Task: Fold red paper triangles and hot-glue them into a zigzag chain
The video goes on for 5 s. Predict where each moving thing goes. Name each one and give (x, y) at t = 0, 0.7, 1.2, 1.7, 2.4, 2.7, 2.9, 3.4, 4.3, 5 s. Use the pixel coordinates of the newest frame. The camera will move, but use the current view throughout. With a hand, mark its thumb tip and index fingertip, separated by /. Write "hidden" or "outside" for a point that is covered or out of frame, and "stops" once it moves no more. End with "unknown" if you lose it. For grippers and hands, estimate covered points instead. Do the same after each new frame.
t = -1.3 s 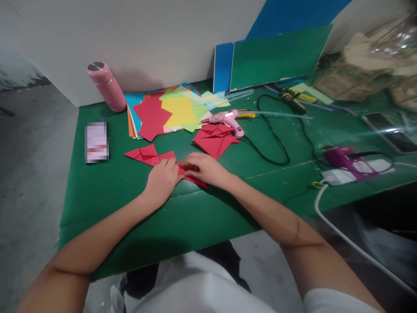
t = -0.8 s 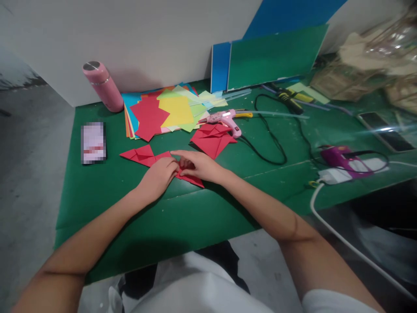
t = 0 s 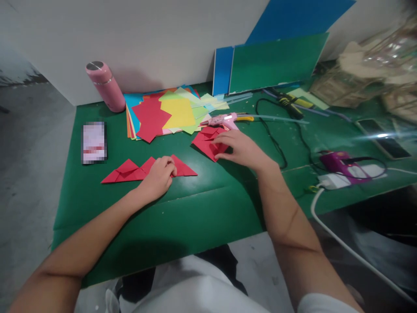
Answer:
folded red paper triangle: (210, 146) (206, 149) (200, 157) (193, 160) (193, 170) stops
left hand: (166, 174)/(173, 176) (177, 173)/(174, 167) (174, 171)/(170, 169) (175, 172)/(169, 169) (177, 174)/(170, 171) (179, 176)/(172, 173) (180, 177)/(172, 173) (184, 177)/(170, 174) (184, 174)/(174, 171) (183, 173)/(176, 169)
right hand: (213, 155)/(210, 147) (214, 146)/(211, 149) (200, 157)/(197, 142) (196, 157)/(190, 150) (194, 167)/(184, 160) (194, 169)/(184, 165) (194, 169)/(185, 165) (193, 171)/(185, 168) stops

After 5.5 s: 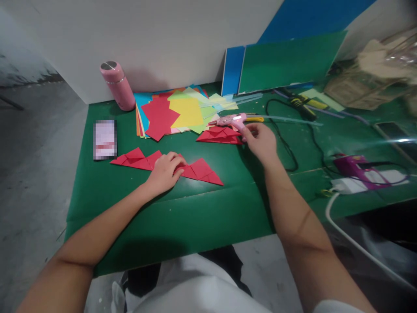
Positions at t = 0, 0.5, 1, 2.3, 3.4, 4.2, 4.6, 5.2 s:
pink hot glue gun: (236, 122) (250, 107) (214, 148) (208, 149) (218, 139) (240, 117) (232, 121) (228, 127)
right hand: (243, 128)/(244, 129) (249, 123)/(249, 114) (209, 156)/(220, 143) (215, 151)/(217, 147) (220, 146)/(224, 142) (238, 132)/(246, 119) (238, 134)/(240, 125) (228, 135)/(227, 134)

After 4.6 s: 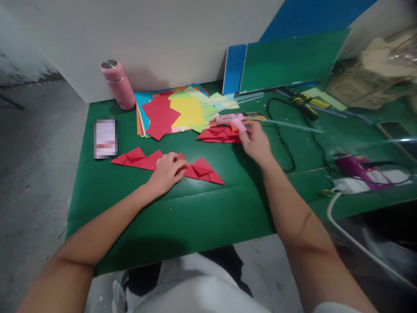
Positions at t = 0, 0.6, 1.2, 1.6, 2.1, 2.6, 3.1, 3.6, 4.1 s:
right hand: (239, 133)/(242, 124) (229, 135)/(228, 133) (201, 177)/(195, 169) (200, 177)/(195, 169) (200, 177)/(196, 171) (200, 177)/(194, 170) (200, 176)/(194, 174) (197, 176)/(194, 179) (201, 182)/(202, 185)

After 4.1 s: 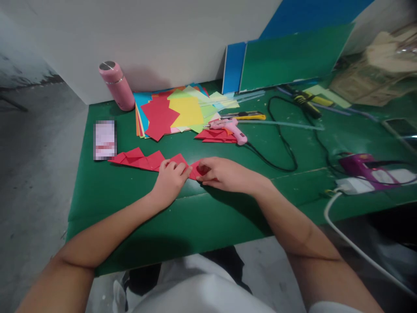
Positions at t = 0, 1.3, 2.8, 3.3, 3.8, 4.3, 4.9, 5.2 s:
red paper zigzag chain: (156, 162) (147, 166) (141, 170) (141, 169) (144, 162) (142, 154) (141, 157) (141, 157)
folded red paper triangle: (197, 171) (191, 168) (186, 166) (187, 166) (195, 172) (186, 174) (186, 166) (187, 166)
folded red paper triangle: hidden (211, 137) (209, 160) (209, 161) (209, 161) (209, 162) (212, 167) (212, 167)
left hand: (184, 173)/(190, 169) (185, 169)/(186, 172) (183, 170)/(175, 156) (184, 170)/(176, 160) (184, 169)/(187, 165) (179, 167)/(181, 163) (180, 166)/(184, 166) (184, 165)/(183, 168)
right hand: (200, 183)/(202, 185) (217, 140)/(213, 143) (204, 158)/(203, 152) (204, 158)/(202, 152) (204, 158)/(202, 152) (204, 159)/(202, 153) (204, 160)/(200, 156) (204, 159)/(200, 156)

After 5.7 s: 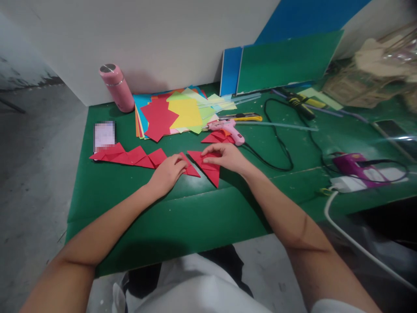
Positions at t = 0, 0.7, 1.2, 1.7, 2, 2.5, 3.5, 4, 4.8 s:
right hand: (202, 161)/(202, 156) (203, 160)/(202, 151) (204, 156)/(205, 146) (201, 164)/(201, 158) (198, 166)/(197, 164) (197, 167)/(194, 166) stops

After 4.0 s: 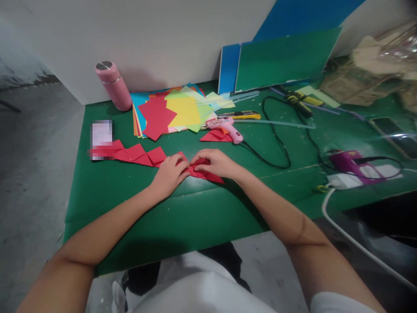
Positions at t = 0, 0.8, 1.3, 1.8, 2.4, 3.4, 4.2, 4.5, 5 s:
pink hot glue gun: (224, 125) (224, 125) (224, 125) (224, 125) (225, 125) (211, 140) (206, 145) (207, 146) (208, 149)
right hand: (195, 168)/(191, 166) (195, 168)/(192, 167) (195, 169)/(196, 166) (198, 173)/(201, 173) (224, 128)/(233, 127) (213, 148)/(219, 136) (209, 151)/(210, 143) (211, 151)/(212, 144) (208, 161)/(213, 148)

